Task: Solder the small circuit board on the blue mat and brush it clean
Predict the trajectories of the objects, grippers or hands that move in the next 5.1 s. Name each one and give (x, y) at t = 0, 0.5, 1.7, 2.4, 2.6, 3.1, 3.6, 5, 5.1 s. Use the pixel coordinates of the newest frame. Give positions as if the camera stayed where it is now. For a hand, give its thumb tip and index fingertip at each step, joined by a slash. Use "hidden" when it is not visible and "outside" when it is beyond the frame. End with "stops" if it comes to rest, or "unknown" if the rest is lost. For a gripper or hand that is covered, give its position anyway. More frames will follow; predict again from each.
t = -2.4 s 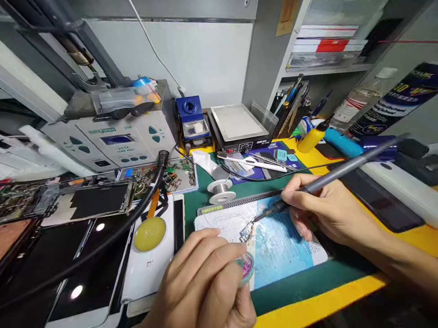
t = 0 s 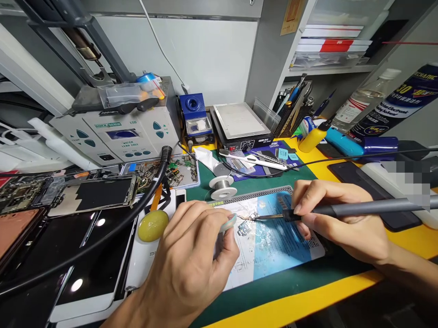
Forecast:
dark grey soldering iron: (332, 210) (329, 216) (325, 238) (325, 250) (325, 253) (325, 252) (329, 216) (333, 214) (332, 210)
round pink and teal desoldering wick spool: (227, 225) (228, 226) (240, 237) (241, 239) (241, 238) (242, 238) (241, 238) (247, 238) (246, 238)
left hand: (225, 228)/(233, 224) (224, 230)/(233, 228) (233, 243)/(244, 242) (233, 243)/(244, 240) (233, 244)/(245, 243) (235, 245)/(246, 244) (234, 244)/(248, 243) (238, 244)/(250, 241) (238, 243)/(249, 240)
right hand: (297, 215)/(303, 220) (294, 218)/(301, 225) (298, 232)/(299, 238) (299, 241)/(296, 243) (301, 243)/(295, 248) (298, 240)/(293, 245) (294, 210)/(299, 218) (292, 218)/(299, 219) (292, 212)/(298, 214)

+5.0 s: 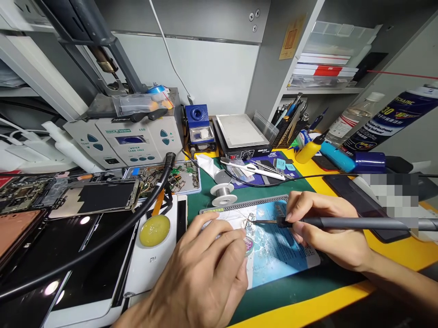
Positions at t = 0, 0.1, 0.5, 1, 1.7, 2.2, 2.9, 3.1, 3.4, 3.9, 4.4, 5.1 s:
dark grey soldering iron: (327, 223) (326, 219) (321, 213) (325, 214) (325, 230) (324, 231) (321, 230) (320, 226) (318, 223) (318, 212) (319, 205) (327, 183)
round pink and teal desoldering wick spool: (247, 244) (247, 244) (244, 244) (243, 243) (242, 251) (240, 250) (235, 249) (236, 248) (236, 248) (234, 250) (232, 262) (229, 266)
left hand: (238, 250)/(251, 247) (239, 249)/(249, 246) (235, 250)/(246, 247) (235, 249)/(244, 246) (234, 258)/(245, 254) (233, 259)/(244, 257) (230, 257)/(247, 253) (230, 255)/(247, 251) (229, 257)/(247, 253) (229, 258)/(245, 252) (229, 270)/(242, 270) (188, 221)/(194, 221)
right hand: (290, 226)/(296, 227) (289, 221)/(295, 222) (294, 214)/(298, 217) (295, 219)/(298, 221) (290, 228)/(294, 235) (292, 230)/(297, 237) (293, 228)/(295, 235) (290, 225)/(293, 233) (289, 226)/(293, 232) (297, 212)/(298, 218) (296, 205)/(296, 211) (299, 181)/(291, 183)

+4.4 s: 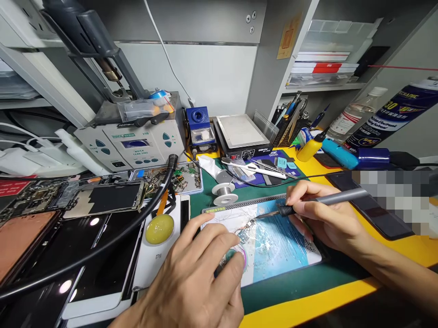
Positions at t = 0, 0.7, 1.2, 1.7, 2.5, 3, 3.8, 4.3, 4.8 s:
dark grey soldering iron: (317, 202) (325, 180) (328, 171) (335, 184) (314, 204) (307, 202) (335, 209) (317, 183) (307, 200)
left hand: (230, 266)/(242, 266) (189, 219)/(194, 219) (226, 227)/(224, 219) (237, 203)/(229, 196) (229, 208)/(237, 208) (239, 206)/(234, 220) (245, 191)/(231, 199) (237, 211)/(232, 219) (236, 214)/(237, 225)
right hand: (295, 203)/(295, 209) (297, 179)/(290, 182) (294, 165)/(283, 169) (297, 185)/(281, 168) (257, 203)/(255, 190) (259, 199)/(257, 185) (284, 199)/(274, 181) (285, 198)/(282, 199) (285, 209)/(283, 209)

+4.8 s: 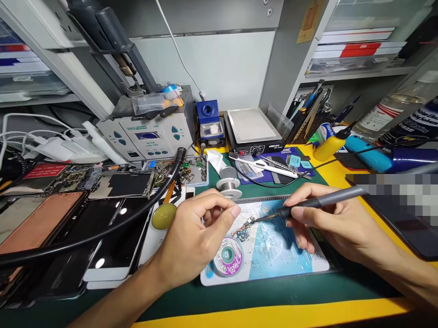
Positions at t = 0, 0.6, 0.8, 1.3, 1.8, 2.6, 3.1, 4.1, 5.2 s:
dark grey soldering iron: (317, 202) (318, 200) (318, 196) (311, 195) (311, 196) (330, 197) (328, 205) (329, 219) (342, 255)
left hand: (236, 209)/(236, 221) (236, 211)/(237, 222) (237, 211)/(238, 222) (238, 210)/(239, 222) (240, 211)/(241, 223) (245, 214)/(242, 226) stops
right hand: (290, 210)/(288, 210) (286, 203)/(292, 211) (288, 203)/(286, 207) (286, 200)/(284, 205) (283, 202)/(282, 207) (287, 209)/(283, 209) (286, 217)/(285, 213) (289, 227)/(282, 226) (296, 247)/(292, 258)

